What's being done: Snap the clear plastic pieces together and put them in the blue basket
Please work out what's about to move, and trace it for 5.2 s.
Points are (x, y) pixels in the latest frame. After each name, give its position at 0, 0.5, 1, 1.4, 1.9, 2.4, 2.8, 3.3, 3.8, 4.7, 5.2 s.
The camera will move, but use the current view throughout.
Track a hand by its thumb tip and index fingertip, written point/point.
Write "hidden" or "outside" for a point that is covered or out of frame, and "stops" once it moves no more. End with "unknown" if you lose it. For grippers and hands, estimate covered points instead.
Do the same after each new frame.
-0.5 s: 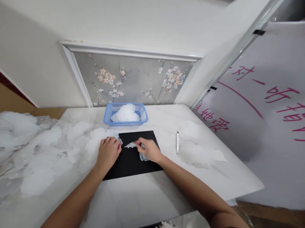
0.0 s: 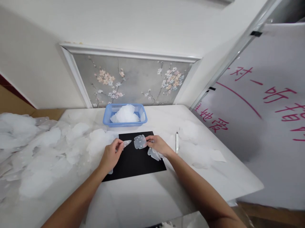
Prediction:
bunch of clear plastic pieces: (154, 154) (152, 151) (144, 156) (149, 153) (156, 156) (156, 155) (154, 155) (153, 155) (150, 153) hidden hidden
clear plastic piece: (140, 142) (143, 145) (138, 150) (137, 144) (139, 143) (139, 143) (139, 142) (138, 144) (138, 143) hidden hidden
clear plastic piece: hidden (112, 168) (112, 168) (112, 168) (115, 161) (125, 151) (126, 152) (126, 152) (126, 153) (126, 154) (135, 142)
left hand: (123, 143)/(123, 147) (118, 137)/(123, 137) (119, 137)/(126, 138) (116, 157)/(124, 155) (119, 157)/(120, 160) (122, 140)/(122, 142) (120, 140)/(124, 141) (119, 139)/(125, 141) (118, 138)/(125, 141) (115, 137)/(125, 140) (122, 144)/(122, 139)
right hand: (147, 144)/(143, 142) (147, 139)/(144, 141) (135, 153)/(132, 142) (142, 142)/(143, 144) (151, 150)/(142, 138) (151, 149)/(142, 137) (150, 149)/(142, 137) (145, 146)/(141, 139) (142, 141)/(141, 138) (129, 111)/(129, 112) (137, 138)/(136, 140)

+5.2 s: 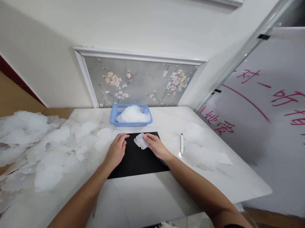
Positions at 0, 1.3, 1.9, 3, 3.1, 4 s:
left hand: (128, 142)/(129, 137) (129, 140)/(130, 140) (132, 145)/(133, 137) (126, 137)/(124, 138) (128, 138)/(127, 137) (131, 138)/(135, 141)
right hand: (143, 137)/(142, 139) (148, 139)/(147, 137) (141, 142)/(138, 143) (148, 140)/(154, 142) (148, 140)/(155, 141) (142, 143)/(141, 143)

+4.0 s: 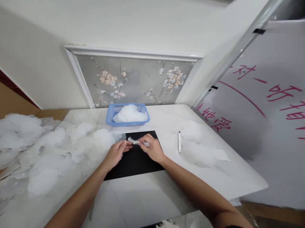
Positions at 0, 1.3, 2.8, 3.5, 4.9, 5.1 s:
stack of clear plastic pieces: hidden (115, 160) (128, 147) (129, 150) (125, 150) (125, 150)
bunch of clear plastic pieces: (141, 143) (150, 149) (143, 149) (150, 147) stops
left hand: (127, 139)/(131, 142) (121, 154)/(126, 149) (130, 154)/(128, 136) (129, 150)/(129, 137) (120, 150)/(126, 135) (120, 150)/(126, 135)
right hand: (138, 143)/(137, 143) (142, 144)/(141, 143) (137, 153)/(133, 145) (143, 138)/(144, 139) (147, 140)/(150, 140) (147, 141)/(149, 142)

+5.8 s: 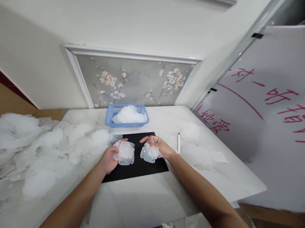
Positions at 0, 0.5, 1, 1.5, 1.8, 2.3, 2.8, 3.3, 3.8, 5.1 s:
bunch of clear plastic pieces: (150, 153) (147, 139) (124, 115) hidden hidden hidden hidden hidden hidden hidden
small bunch of clear plastic pieces: hidden hidden hidden (137, 144) (139, 142) (139, 142) (148, 147) (150, 157) (152, 153) (147, 154)
left hand: (119, 152)/(126, 138) (122, 152)/(127, 139) (121, 152)/(126, 138) (124, 151)/(126, 138) (125, 151)/(127, 137) (124, 153)/(127, 138) (124, 152)/(127, 138) (124, 151)/(126, 136) (122, 144)/(126, 136) (122, 141)/(130, 137)
right hand: (147, 145)/(152, 146) (144, 131)/(147, 131) (128, 115)/(125, 108) (140, 141)/(142, 140) (144, 140)/(144, 136) (145, 141)/(144, 137) (144, 143)/(150, 143) (137, 147)/(138, 143) (140, 144)/(139, 142) (138, 142)/(139, 145)

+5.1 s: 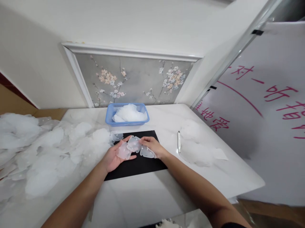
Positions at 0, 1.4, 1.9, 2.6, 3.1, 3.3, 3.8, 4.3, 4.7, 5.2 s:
clear plastic piece: hidden (116, 138) (118, 138) (126, 150) (124, 146) (123, 145) (132, 146) (137, 147) (138, 147) (140, 146)
clear plastic piece: hidden hidden hidden hidden hidden hidden hidden (110, 162) (120, 148) (125, 146)
left hand: (123, 140)/(130, 136) (121, 136)/(130, 135) (117, 144)/(122, 137) (126, 151)/(127, 142) (122, 142)/(124, 137) (121, 144)/(121, 135) (117, 151)/(122, 144) (118, 148)/(115, 150) (123, 136)/(123, 142) (120, 139)/(124, 139)
right hand: (138, 140)/(139, 144) (136, 142)/(138, 144) (141, 140)/(142, 138) (145, 139)/(149, 140) (127, 105)/(127, 108) (120, 104)/(120, 106) (135, 142)/(136, 143) (141, 139)/(141, 137) (140, 141)/(141, 138) (144, 138)/(143, 137)

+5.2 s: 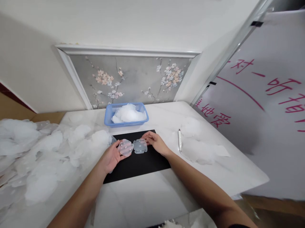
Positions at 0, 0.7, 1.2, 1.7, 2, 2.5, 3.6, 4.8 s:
clear plastic piece: (140, 146) (139, 146) (143, 140) (140, 136) (132, 144) (135, 148) hidden hidden
clear plastic piece: (125, 148) (125, 145) (124, 149) (126, 150) (127, 152) (135, 149) (136, 148) (137, 148)
clear plastic piece: hidden hidden hidden hidden hidden (110, 167) (121, 158) (122, 149)
left hand: (120, 140)/(124, 140) (121, 145)/(119, 145) (114, 136)/(122, 137) (114, 136)/(124, 136) (115, 136)/(125, 136) (124, 148)/(126, 140) (130, 149)/(130, 146) (117, 138)/(121, 137)
right hand: (144, 138)/(143, 138) (143, 142)/(141, 144) (146, 136)/(148, 134) (139, 146)/(137, 131) (132, 163)/(126, 141) (136, 146)/(133, 146) (140, 143)/(137, 142) (141, 141)/(139, 142)

